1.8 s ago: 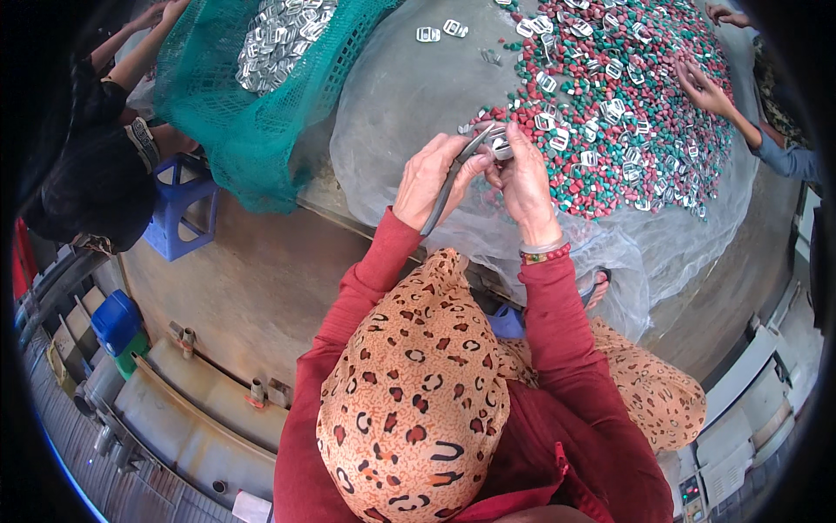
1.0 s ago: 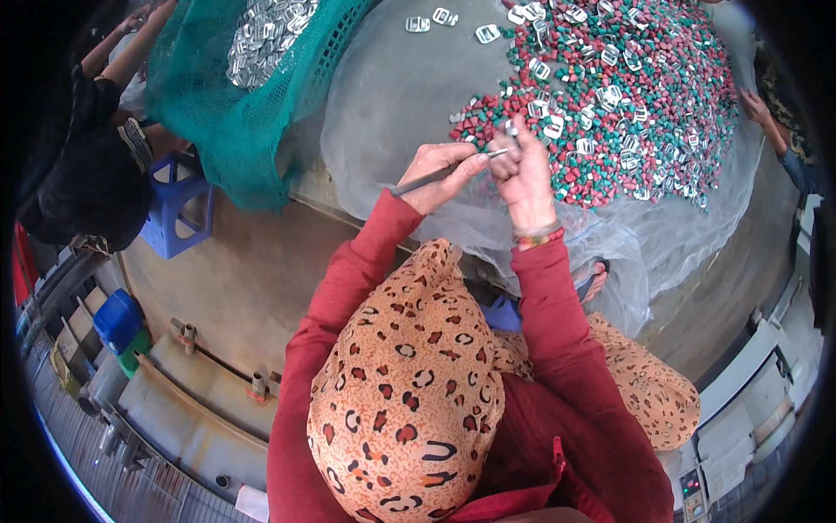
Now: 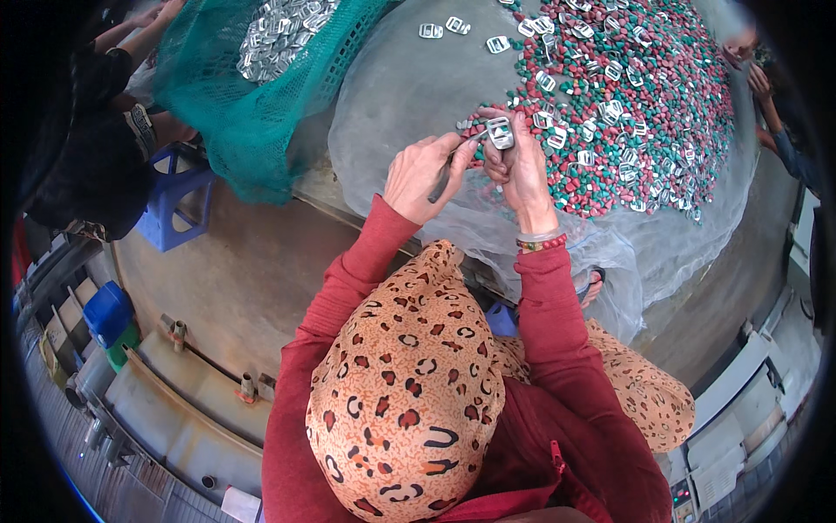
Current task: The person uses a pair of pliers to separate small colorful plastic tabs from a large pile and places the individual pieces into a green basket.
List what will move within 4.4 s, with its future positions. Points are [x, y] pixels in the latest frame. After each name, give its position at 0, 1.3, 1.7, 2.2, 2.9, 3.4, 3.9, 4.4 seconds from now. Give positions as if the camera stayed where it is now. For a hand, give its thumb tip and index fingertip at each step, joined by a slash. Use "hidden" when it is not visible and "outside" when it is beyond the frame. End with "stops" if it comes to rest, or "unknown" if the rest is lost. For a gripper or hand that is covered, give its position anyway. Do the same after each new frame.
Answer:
dark metal pliers: [452, 162] [402, 163] [394, 151] [444, 140] [457, 156] [459, 145] [425, 162] [426, 162]
silver metal buckle: hidden [486, 39] [461, 43] [476, 98] [471, 127] [473, 125] [445, 134] [450, 134]
left hand: [472, 146]/[450, 159] [415, 145]/[395, 158] [411, 135]/[387, 149] [453, 129]/[445, 120] [462, 150]/[443, 153] [460, 147]/[446, 144] [442, 149]/[435, 156] [439, 151]/[430, 155]
right hand: [524, 113]/[482, 115] [508, 47]/[511, 26] [461, 51]/[465, 43] [488, 101]/[484, 94] [478, 123]/[469, 123] [483, 117]/[472, 120] [456, 119]/[443, 127] [461, 122]/[446, 126]

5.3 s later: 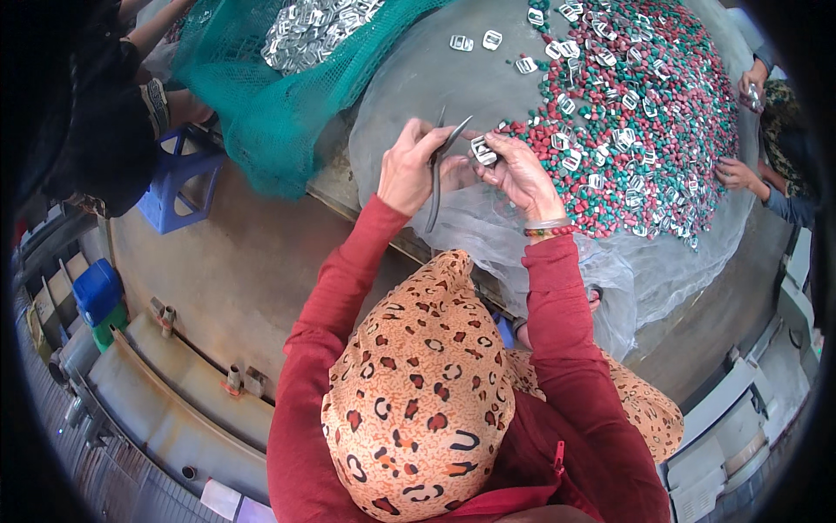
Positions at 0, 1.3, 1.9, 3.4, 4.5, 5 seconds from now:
dark metal pliers: [438, 160] [468, 156] [494, 170] [493, 188] [486, 191] [478, 177]
silver metal buckle: [483, 150] [496, 130] [510, 160] [519, 172] [512, 174] [507, 176]
left hand: [458, 157]/[451, 132] [483, 152]/[473, 141] [498, 167]/[496, 154] [497, 171]/[503, 154] [504, 188]/[494, 183] [508, 179]/[503, 176]
right hand: [488, 133]/[467, 137] [495, 148]/[488, 144] [518, 139]/[512, 146] [521, 178]/[514, 157] [516, 181]/[505, 162] [523, 181]/[518, 160]

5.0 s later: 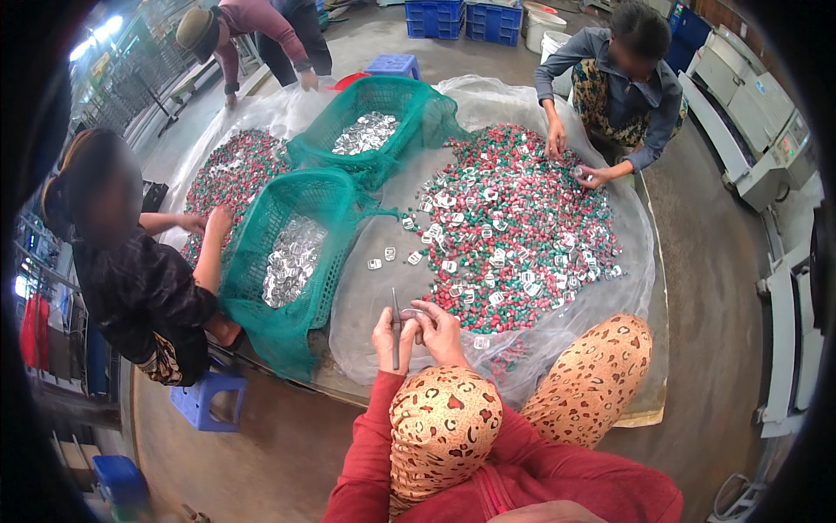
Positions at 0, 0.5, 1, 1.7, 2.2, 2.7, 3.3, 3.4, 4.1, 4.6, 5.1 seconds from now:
dark metal pliers: [396, 324] [398, 327] [390, 331] [396, 327] [394, 330] [395, 331] [405, 320] [407, 317] [413, 325] [398, 333] [399, 332]
silver metal buckle: [409, 315] [413, 311] [404, 314] [406, 310] [405, 309] [430, 297] [420, 305] [421, 306] [427, 307] [407, 313] [410, 313]
left hand: [412, 317]/[409, 317] [407, 316]/[401, 307] [402, 318]/[397, 311] [408, 314]/[397, 309] [407, 313]/[391, 307] [409, 316]/[399, 305] [422, 308]/[420, 308] [424, 310]/[424, 310] [424, 317]/[420, 317] [413, 314]/[412, 318] [411, 315]/[410, 318]
right hand: [419, 314]/[412, 305] [419, 313]/[413, 305] [414, 317]/[408, 307] [415, 314]/[408, 306] [418, 314]/[410, 305] [435, 301]/[431, 290] [430, 308]/[426, 298] [433, 307]/[429, 298] [436, 303]/[431, 298] [420, 313]/[415, 308] [421, 315]/[416, 310]

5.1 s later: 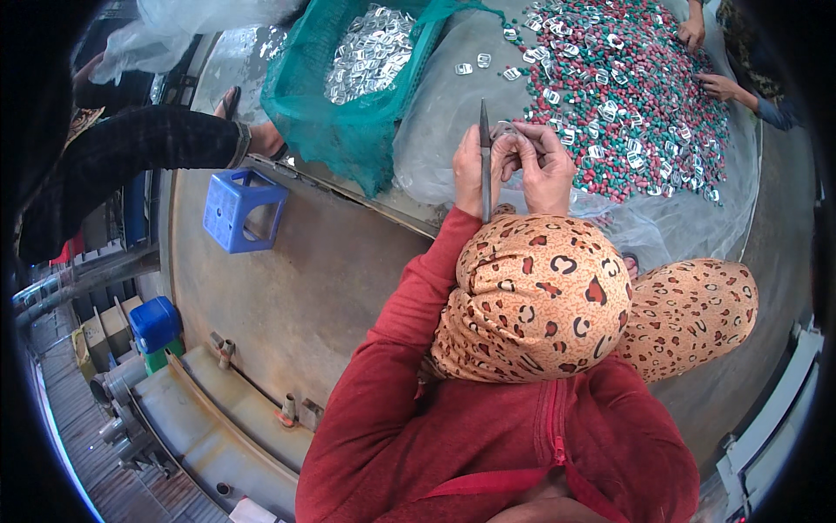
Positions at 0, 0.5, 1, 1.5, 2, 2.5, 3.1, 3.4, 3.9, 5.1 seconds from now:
dark metal pliers: [485, 150] [483, 151] [498, 150] [502, 152] [503, 154] [494, 156] [489, 157] [474, 173] [477, 160] [484, 160]
silver metal buckle: [504, 131] [499, 131] [511, 131] [523, 125] [520, 134] [515, 133] [517, 137] [494, 149] [495, 133] [501, 139]
left hand: [506, 134]/[502, 137] [504, 132]/[497, 137] [516, 134]/[499, 136] [518, 137]/[504, 136] [519, 140]/[502, 140] [512, 146]/[507, 141] [511, 151]/[508, 140] [497, 160]/[486, 151] [499, 141]/[498, 139] [505, 143]/[495, 142]
right hand: [519, 136]/[514, 129] [514, 136]/[509, 129] [526, 133]/[521, 130] [537, 129]/[531, 125] [531, 131]/[525, 125] [529, 133]/[522, 130] [530, 136]/[523, 131] [508, 151]/[502, 147] [513, 139]/[507, 135] [520, 138]/[512, 126]

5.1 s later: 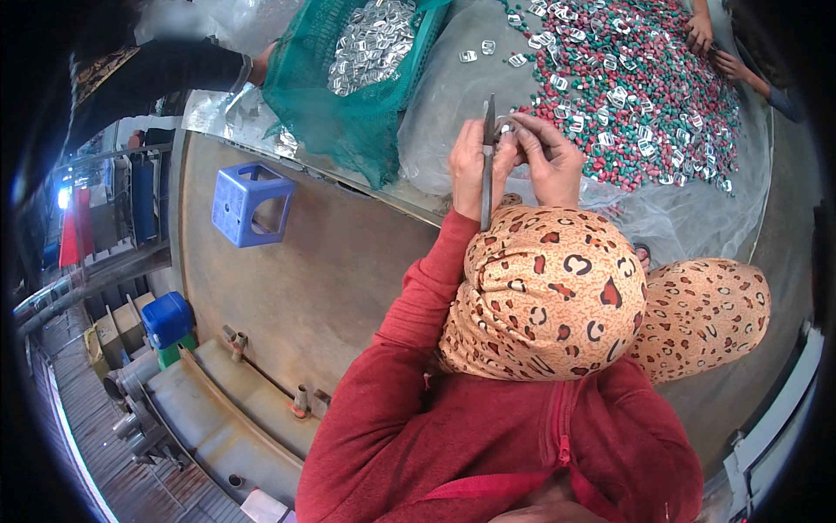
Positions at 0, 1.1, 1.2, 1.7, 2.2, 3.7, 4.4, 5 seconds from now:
dark metal pliers: [487, 150] [482, 150] [483, 149] [476, 142] [488, 141] [476, 149] [471, 137] [480, 158]
silver metal buckle: [504, 128] [514, 124] [512, 122] [525, 120] [519, 126] [477, 125] [483, 132] [484, 130]
left hand: [508, 133]/[499, 131] [519, 142]/[502, 129] [518, 138]/[500, 130] [502, 128]/[493, 110] [517, 139]/[507, 124] [471, 135]/[468, 132] [469, 140]/[461, 141] [477, 141]/[468, 147]
right hand: [524, 127]/[516, 115] [525, 134]/[511, 121] [525, 132]/[510, 121] [537, 124]/[522, 115] [530, 133]/[528, 123] [490, 126]/[473, 117] [485, 125]/[480, 116] [487, 127]/[481, 124]

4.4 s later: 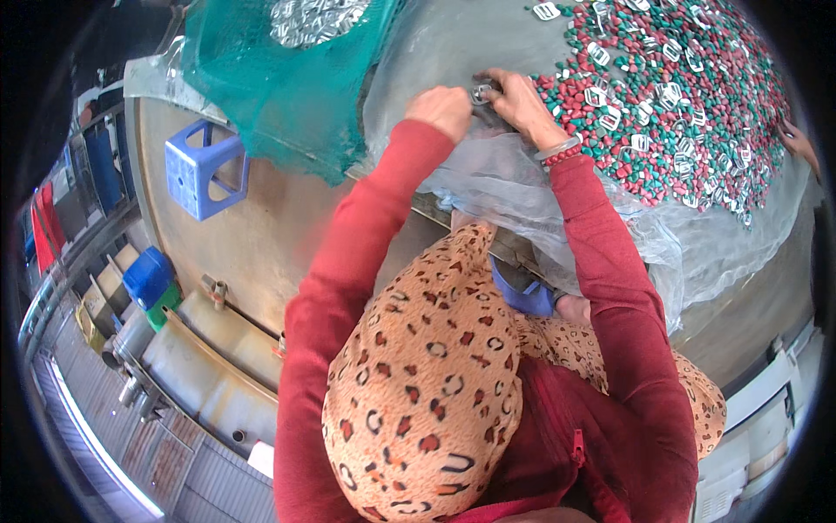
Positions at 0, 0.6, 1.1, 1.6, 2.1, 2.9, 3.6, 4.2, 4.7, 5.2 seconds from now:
dark metal pliers: [465, 105] [476, 137] [486, 131] [487, 131] [449, 129] [444, 131] [442, 135] [448, 143] [446, 131] [430, 143]
silver metal buckle: [482, 94] [485, 94] [481, 97] [481, 99] [485, 92] [473, 101] [483, 110] [501, 131] [498, 109] [484, 109]
left hand: [463, 109]/[452, 108] [474, 115]/[460, 119] [475, 115]/[460, 118] [476, 118]/[461, 121] [452, 122]/[441, 119] [474, 118]/[463, 103] [471, 121]/[465, 111] [485, 129]/[491, 114] [491, 117]/[490, 102] [471, 117]/[479, 115]
right hand: [487, 86]/[481, 72] [489, 92]/[482, 84] [488, 94]/[483, 88] [489, 94]/[482, 91] [494, 87]/[496, 78] [486, 102]/[485, 96] [495, 105]/[492, 91] [514, 121]/[511, 114] [507, 102]/[489, 99] [492, 100]/[485, 97]

